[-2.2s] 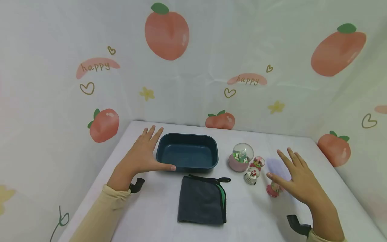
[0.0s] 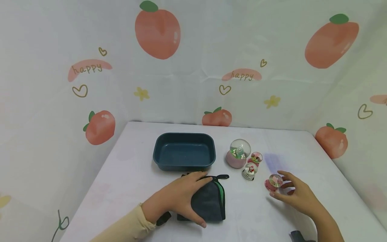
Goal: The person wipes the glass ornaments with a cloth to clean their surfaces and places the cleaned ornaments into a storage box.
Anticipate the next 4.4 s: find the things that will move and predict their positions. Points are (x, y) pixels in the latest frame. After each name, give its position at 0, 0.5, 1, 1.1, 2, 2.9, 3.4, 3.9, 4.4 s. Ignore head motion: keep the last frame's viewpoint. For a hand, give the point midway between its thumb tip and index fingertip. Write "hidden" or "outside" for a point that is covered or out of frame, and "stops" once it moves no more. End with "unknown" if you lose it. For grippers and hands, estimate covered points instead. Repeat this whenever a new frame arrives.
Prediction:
dark gray and green cloth: (204, 198) (204, 198) (204, 198) (204, 198) (208, 207) (208, 202) (205, 179) (211, 168) (201, 161)
small snow globe with pink base: (274, 183) (274, 183) (274, 183) (274, 183) (275, 184) (268, 182) (253, 172) (232, 160) (218, 153)
left hand: (208, 201) (206, 200) (206, 199) (206, 199) (206, 211) (209, 206) (208, 175) (214, 155) (204, 147)
right hand: (273, 184) (272, 186) (272, 188) (273, 187) (274, 188) (266, 186) (253, 178) (227, 164) (217, 155)

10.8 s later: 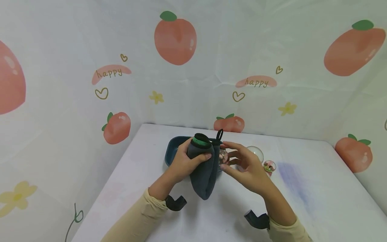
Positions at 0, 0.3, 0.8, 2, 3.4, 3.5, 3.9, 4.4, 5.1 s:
dark gray and green cloth: (204, 165) (204, 166) (204, 166) (205, 167) (195, 161) stops
small snow globe with pink base: (223, 157) (223, 157) (223, 157) (224, 157) (214, 160) (213, 160) (213, 161) stops
left hand: (207, 150) (207, 150) (207, 150) (207, 150) (197, 143) stops
right hand: (221, 157) (221, 158) (221, 157) (222, 156) (211, 159) (210, 161) (210, 162) (211, 163) (215, 160)

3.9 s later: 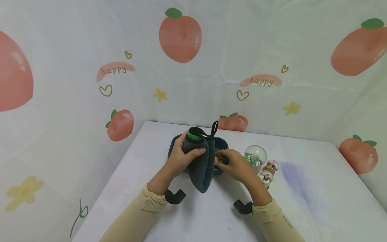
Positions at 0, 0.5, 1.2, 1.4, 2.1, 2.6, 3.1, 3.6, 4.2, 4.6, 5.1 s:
small snow globe with white base: (266, 178) (266, 178) (266, 178) (266, 178) (266, 178) (263, 179) (264, 179) (264, 179) (262, 177) (252, 162) (230, 153)
left hand: (202, 142) (202, 142) (203, 143) (203, 143) (203, 144) (203, 145) (204, 146) (206, 147) stops
right hand: (213, 161) (214, 162) (219, 159) (226, 160) (263, 174) (263, 178) (265, 183) (264, 183) (258, 181) (251, 162) (231, 157)

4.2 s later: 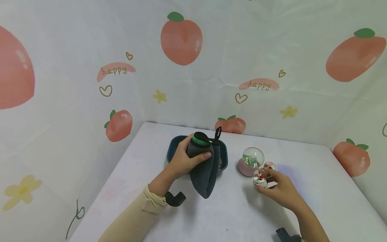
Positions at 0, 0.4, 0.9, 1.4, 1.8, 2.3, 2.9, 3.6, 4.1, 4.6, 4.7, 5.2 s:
small snow globe with white base: (261, 178) (251, 163) (230, 154) (222, 155) (220, 154) (219, 153) (219, 154) (220, 153) (220, 154) (219, 153) (219, 152) (223, 151)
right hand: (256, 182) (250, 163) (231, 158) (220, 158) (219, 158) (219, 155) (219, 156) (219, 157) (219, 157) (219, 157) (220, 156) (226, 149)

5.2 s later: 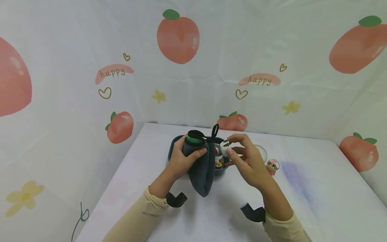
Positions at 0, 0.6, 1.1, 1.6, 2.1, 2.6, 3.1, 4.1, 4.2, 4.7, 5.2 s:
right hand: (227, 147) (224, 152) (219, 157) (219, 156) (218, 157) (218, 157) (217, 154) (219, 150) (219, 151) (218, 153) (218, 155)

